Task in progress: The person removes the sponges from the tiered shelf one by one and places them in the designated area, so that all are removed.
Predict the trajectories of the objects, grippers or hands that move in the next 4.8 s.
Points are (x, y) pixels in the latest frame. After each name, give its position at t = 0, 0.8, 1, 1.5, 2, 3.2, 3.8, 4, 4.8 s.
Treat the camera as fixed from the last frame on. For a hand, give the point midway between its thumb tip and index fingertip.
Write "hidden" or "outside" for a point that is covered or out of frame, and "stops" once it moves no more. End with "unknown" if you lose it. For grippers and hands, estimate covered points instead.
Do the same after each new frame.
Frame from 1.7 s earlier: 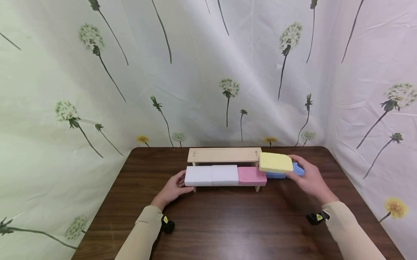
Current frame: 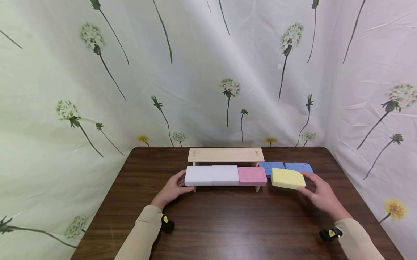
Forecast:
yellow sponge: (288, 178) (282, 187) (281, 186) (281, 186) (279, 186) (279, 185) stops
right hand: (290, 180) (284, 186) (283, 187) (281, 187) (279, 186) (278, 186) (279, 184) (276, 180) (252, 175)

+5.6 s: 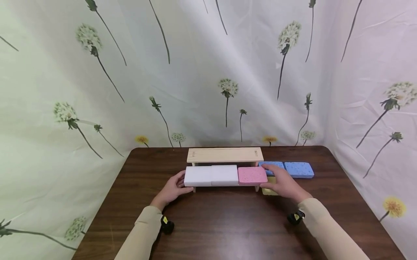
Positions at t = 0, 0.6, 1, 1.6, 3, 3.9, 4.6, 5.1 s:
pink sponge: (252, 176) (264, 175) (276, 174) (292, 176) (310, 188) (307, 187) stops
right hand: (252, 175) (264, 174) (276, 174) (293, 177) (311, 189) (307, 188) stops

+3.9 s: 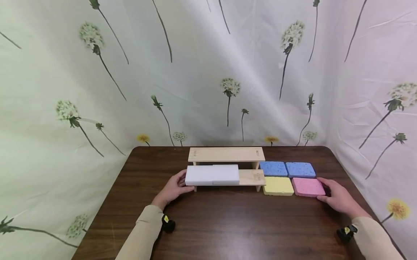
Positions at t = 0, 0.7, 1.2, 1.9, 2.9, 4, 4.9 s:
right hand: (309, 188) (306, 186) (306, 186) (292, 172) (239, 176) (228, 173) (227, 174)

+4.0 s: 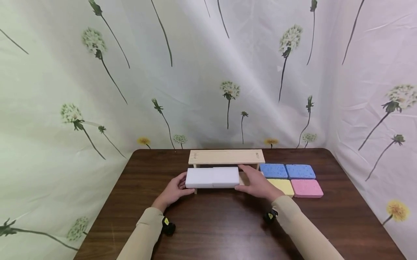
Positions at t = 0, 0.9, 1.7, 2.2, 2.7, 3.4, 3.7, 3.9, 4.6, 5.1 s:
white sponge: (226, 177) (226, 177) (229, 178) (231, 180) (236, 182) (242, 184) (246, 185) (249, 186) (257, 191) (263, 194)
right hand: (228, 175) (227, 176) (230, 177) (233, 179) (237, 181) (243, 183) (247, 186) (250, 187) (258, 191) (265, 195)

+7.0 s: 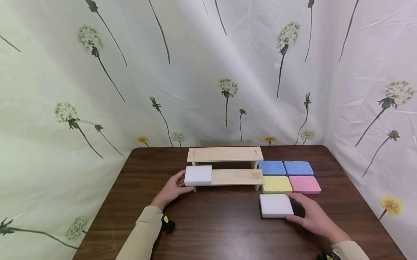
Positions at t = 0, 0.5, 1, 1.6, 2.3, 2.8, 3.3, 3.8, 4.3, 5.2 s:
right hand: (277, 203) (279, 204) (280, 204) (282, 204) (283, 203) (283, 203) (283, 199) (271, 194) (253, 190) (222, 184)

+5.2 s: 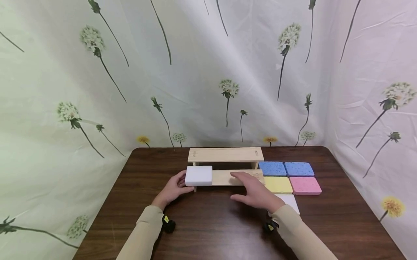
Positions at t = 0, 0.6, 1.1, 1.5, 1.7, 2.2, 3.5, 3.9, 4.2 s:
white sponge: (199, 176) (199, 176) (199, 176) (199, 176) (199, 176) (198, 175) (204, 177) (208, 178) (210, 179)
right hand: (222, 184) (211, 180) (207, 178) (204, 176) (203, 175) (201, 173) (205, 176) (208, 176) (211, 178)

